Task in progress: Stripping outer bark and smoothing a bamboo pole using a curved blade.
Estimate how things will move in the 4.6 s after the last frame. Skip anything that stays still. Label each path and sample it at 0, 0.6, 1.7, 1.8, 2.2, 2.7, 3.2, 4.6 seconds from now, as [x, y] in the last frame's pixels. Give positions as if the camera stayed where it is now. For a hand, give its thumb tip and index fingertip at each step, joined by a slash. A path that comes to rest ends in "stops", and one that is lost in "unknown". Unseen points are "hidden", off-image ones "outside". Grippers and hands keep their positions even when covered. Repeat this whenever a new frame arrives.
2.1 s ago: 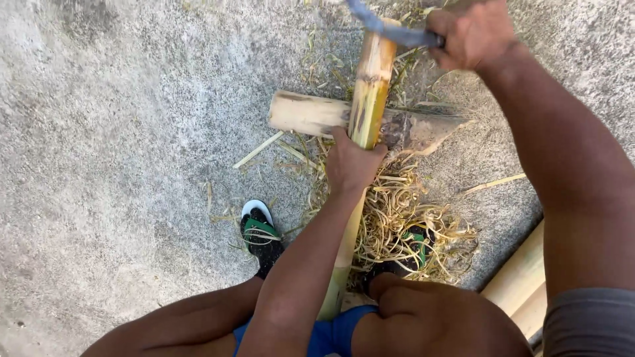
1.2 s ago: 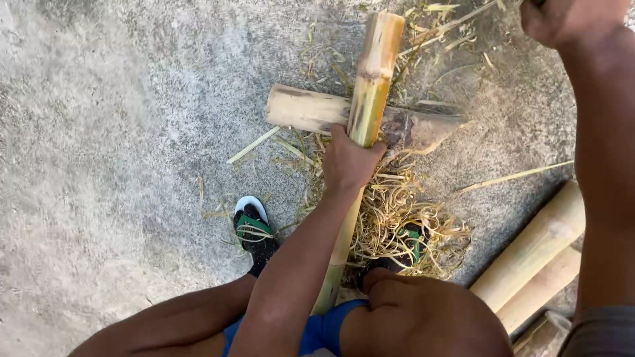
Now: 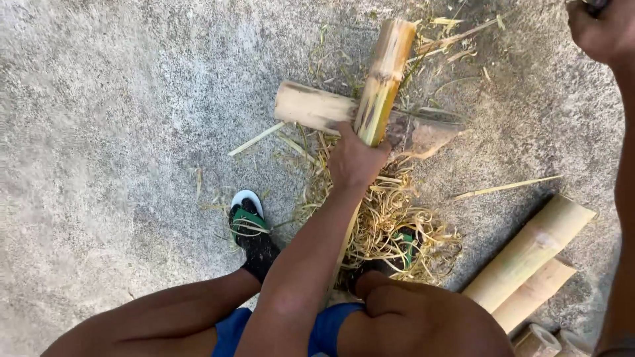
curved sickle blade with dark handle: [593, 5] [404, 64] [386, 80] [386, 80] [388, 79] [390, 79] [391, 79] hidden
long partly stripped bamboo pole: [364, 164] [355, 172] [361, 158] [361, 158] [362, 158] [364, 159] [363, 157] [357, 153]
right hand: [557, 28]/[567, 22] [442, 73]/[447, 83] [433, 82]/[446, 87] [424, 85]/[437, 89] [425, 85]/[439, 86] unknown

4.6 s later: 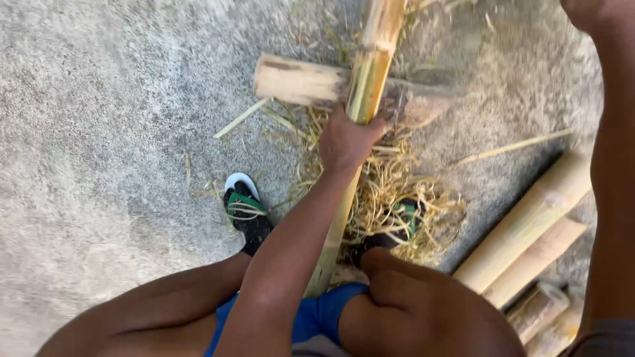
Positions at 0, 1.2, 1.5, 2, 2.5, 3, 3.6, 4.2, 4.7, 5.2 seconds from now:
curved sickle blade with dark handle: hidden [384, 1] [359, 101] [349, 74] [333, 97] [336, 99] [346, 54] [397, 126] [478, 83] [459, 67]
long partly stripped bamboo pole: [355, 139] [325, 148] [325, 148] [325, 148] [325, 148] [325, 148] [325, 148] [325, 148] [353, 163] [371, 159]
left hand: [382, 124]/[348, 113] outside [318, 96]/[312, 108] [295, 68]/[291, 79] [285, 90]/[287, 93] [283, 100]/[282, 104] [294, 35]/[291, 42] [337, 191]/[306, 174] [372, 180]/[355, 153] [387, 177]/[364, 151]
right hand: [523, 9]/[533, 6] [402, 7]/[403, 30] [380, 111]/[375, 112] [372, 85]/[372, 95] [355, 106]/[358, 118] [358, 109]/[359, 117] [363, 71]/[363, 91] [418, 157]/[409, 173] [492, 120]/[470, 130] [476, 90]/[466, 102]

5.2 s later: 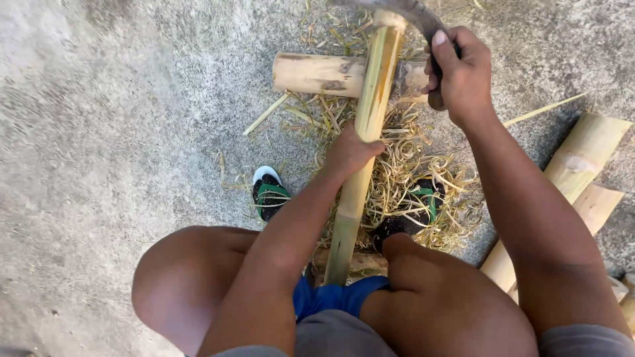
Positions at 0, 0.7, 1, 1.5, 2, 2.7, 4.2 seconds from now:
curved sickle blade with dark handle: [419, 16] [483, 45] [480, 60] [411, 59] [425, 33] [397, 47] [400, 35]
long partly stripped bamboo pole: [367, 134] [375, 137] [380, 136] [379, 132] [373, 135] [380, 119] [380, 119]
left hand: [381, 144]/[359, 126] [388, 161]/[362, 161] [392, 157]/[362, 150] [391, 152]/[367, 146] [382, 164]/[367, 149] [356, 46]/[352, 36] [353, 33]/[346, 33]
right hand: [439, 34]/[434, 49] [487, 51]/[486, 60] [485, 18]/[475, 44] [435, 73]/[428, 92] [454, 49]/[447, 70] [421, 61]/[419, 78] [413, 42]/[419, 55]

